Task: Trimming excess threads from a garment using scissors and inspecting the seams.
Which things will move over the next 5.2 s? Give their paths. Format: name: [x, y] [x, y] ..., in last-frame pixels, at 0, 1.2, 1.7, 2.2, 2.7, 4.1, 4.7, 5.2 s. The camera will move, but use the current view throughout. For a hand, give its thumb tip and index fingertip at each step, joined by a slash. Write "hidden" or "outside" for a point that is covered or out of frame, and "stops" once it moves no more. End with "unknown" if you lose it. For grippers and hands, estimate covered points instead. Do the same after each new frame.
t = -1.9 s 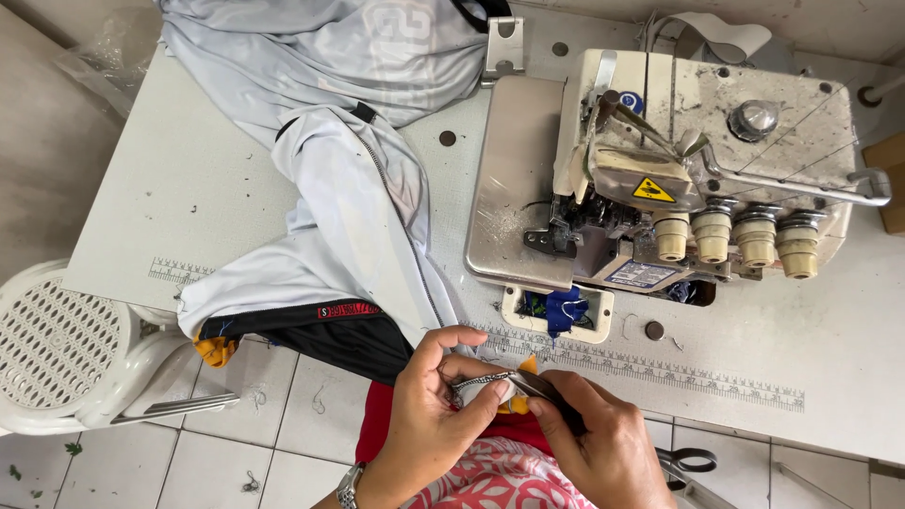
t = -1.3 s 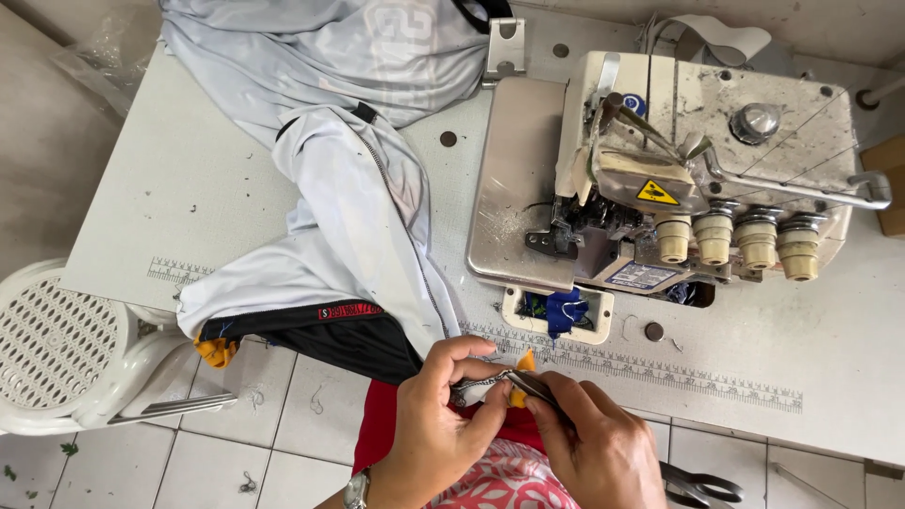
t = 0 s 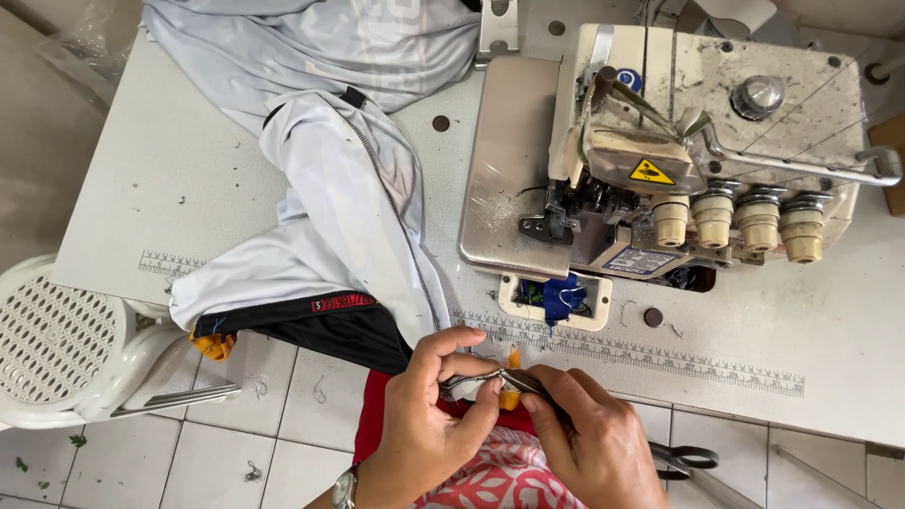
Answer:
black-handled scissors: [591, 424] [598, 420] [578, 397] [571, 398] [549, 382] [583, 408] [616, 428] [619, 432]
left hand: [497, 385]/[479, 338] [498, 389]/[482, 320] [504, 394]/[484, 316] [491, 384]/[493, 380] [490, 385]/[453, 383] [504, 391]/[466, 386] [504, 393]/[475, 386] [500, 391]/[466, 388]
right hand: [532, 401]/[532, 368] [533, 402]/[530, 371] [535, 393]/[529, 358] [530, 393]/[529, 395] [505, 382]/[519, 368] [527, 393]/[530, 380] [523, 397]/[530, 383] [527, 402]/[534, 385]

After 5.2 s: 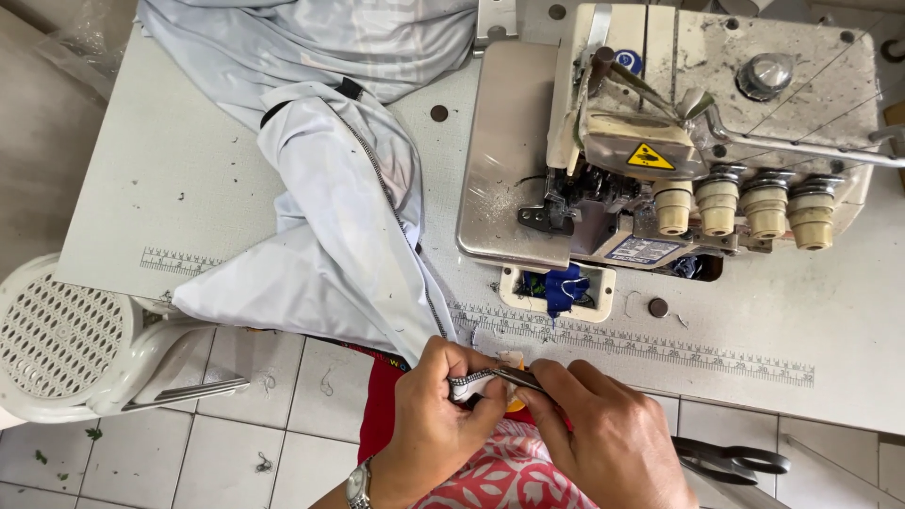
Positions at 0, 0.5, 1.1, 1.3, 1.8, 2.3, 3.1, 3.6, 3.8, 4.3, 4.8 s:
black-handled scissors: [622, 424] [627, 425] [610, 417] [616, 418] [581, 397] [604, 411] [615, 416] [579, 402] [571, 391] [590, 398] [701, 389]
right hand: [529, 395]/[536, 378] [530, 396]/[540, 380] [528, 394]/[531, 378] [531, 393]/[537, 376] [521, 380]/[521, 366] [529, 383]/[537, 371] [535, 388]/[546, 382] [526, 385]/[532, 389] [540, 384]/[533, 398] [535, 389]/[526, 367] [679, 353]/[662, 364]

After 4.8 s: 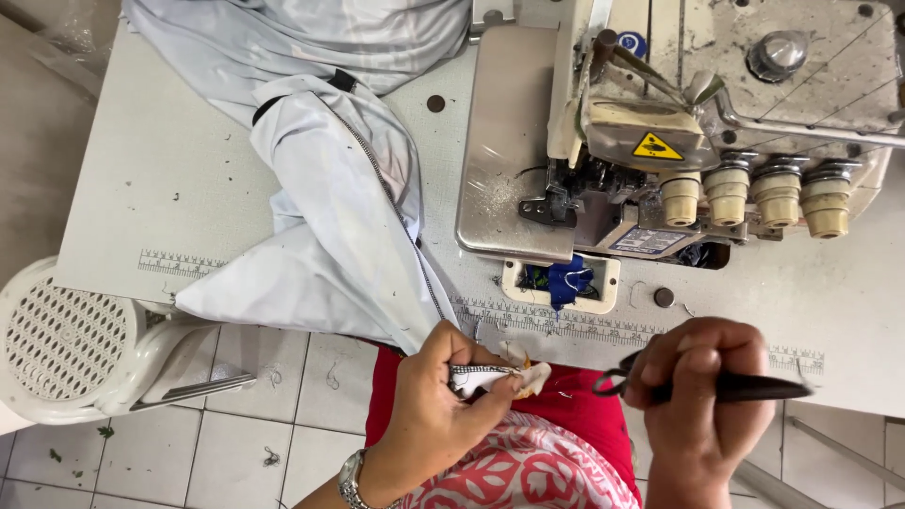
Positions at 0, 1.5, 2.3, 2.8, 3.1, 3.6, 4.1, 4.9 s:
black-handled scissors: [707, 385] [606, 378] [615, 368] [580, 379] [569, 373] hidden hidden [572, 380]
light gray jersey with black trim: [338, 198] [329, 204] [326, 204] [323, 206] [325, 203] [280, 207] [319, 209] [328, 207]
left hand: [520, 383]/[470, 379] [500, 374]/[458, 359] [498, 378]/[457, 357] [499, 362]/[471, 353] [507, 367]/[472, 358] [470, 367]/[469, 346] [464, 348]/[469, 339] [472, 355]/[455, 317]
right hand: [684, 348]/[667, 359] [538, 382]/[546, 376] [528, 370]/[528, 365] [508, 375]/[511, 354] [541, 365]/[522, 360] unknown

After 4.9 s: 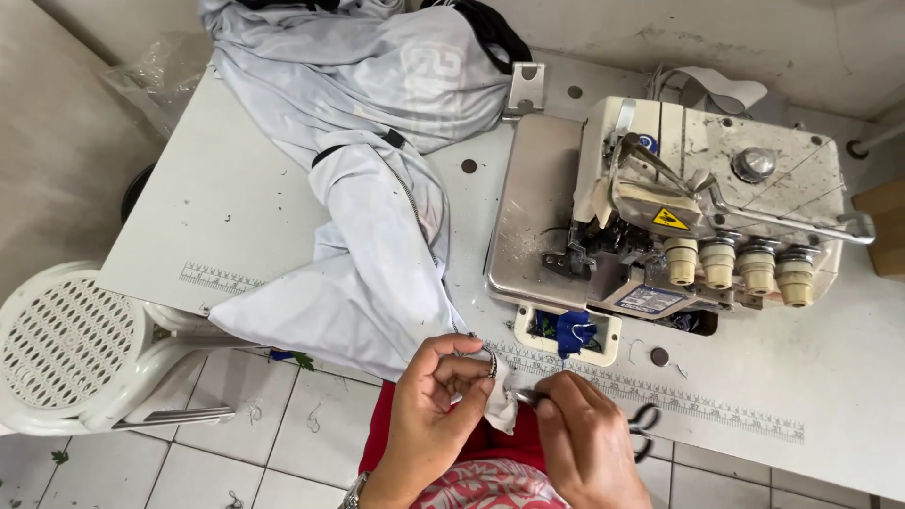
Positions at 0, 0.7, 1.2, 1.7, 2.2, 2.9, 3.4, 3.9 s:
black-handled scissors: [580, 414] [616, 435] [585, 417] [612, 435] [598, 430] [609, 437] [627, 448] [627, 447]
left hand: [490, 384]/[478, 348] [500, 401]/[493, 364] [509, 408]/[498, 360] [499, 404]/[491, 345] [518, 417]/[506, 350] [517, 415]/[504, 347] stops
right hand: [546, 402]/[530, 405] [529, 401]/[543, 391] [542, 410]/[539, 399] [537, 415]/[550, 400] stops

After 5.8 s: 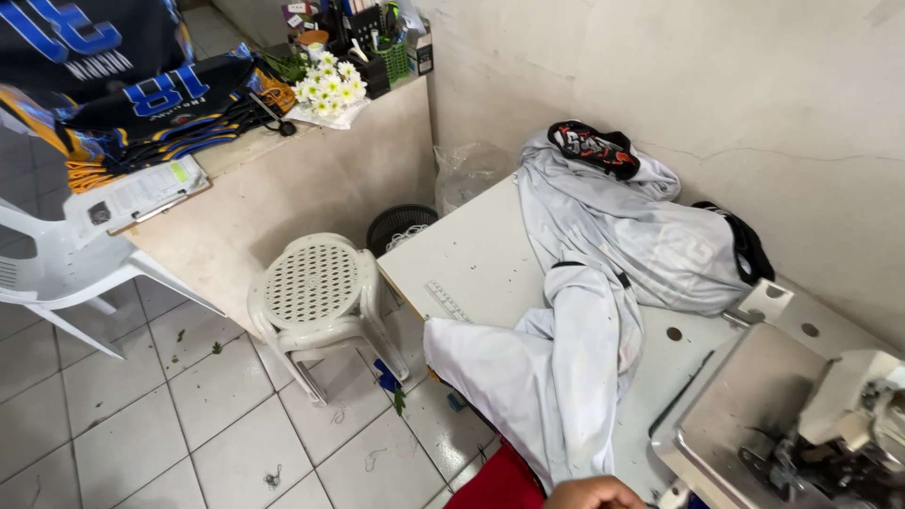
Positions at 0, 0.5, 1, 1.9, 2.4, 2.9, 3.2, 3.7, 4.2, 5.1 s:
black-handled scissors: hidden outside [818, 490] stops
light gray jersey with black trim: [587, 332] [483, 334] [400, 336] [408, 350] [409, 350] stops

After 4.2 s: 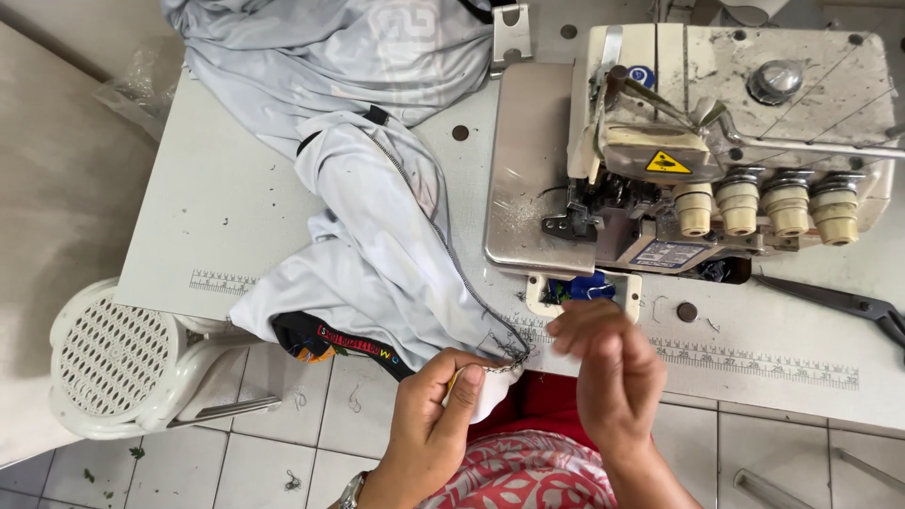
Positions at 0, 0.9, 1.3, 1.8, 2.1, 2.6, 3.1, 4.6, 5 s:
left hand: [476, 369]/[497, 375] [490, 378]/[508, 378] [500, 379]/[516, 382] [494, 379]/[514, 376] [494, 379]/[513, 377] [474, 374]/[492, 385] [470, 381]/[484, 386] [401, 362]/[416, 359] [460, 394]/[464, 392]
right hand: [588, 335]/[560, 356] [569, 375]/[562, 380] [529, 379]/[514, 375] [512, 386]/[519, 373] [552, 377]/[540, 379] [525, 370]/[517, 365] [521, 370]/[509, 374] [595, 368]/[583, 395] [489, 407]/[478, 388]

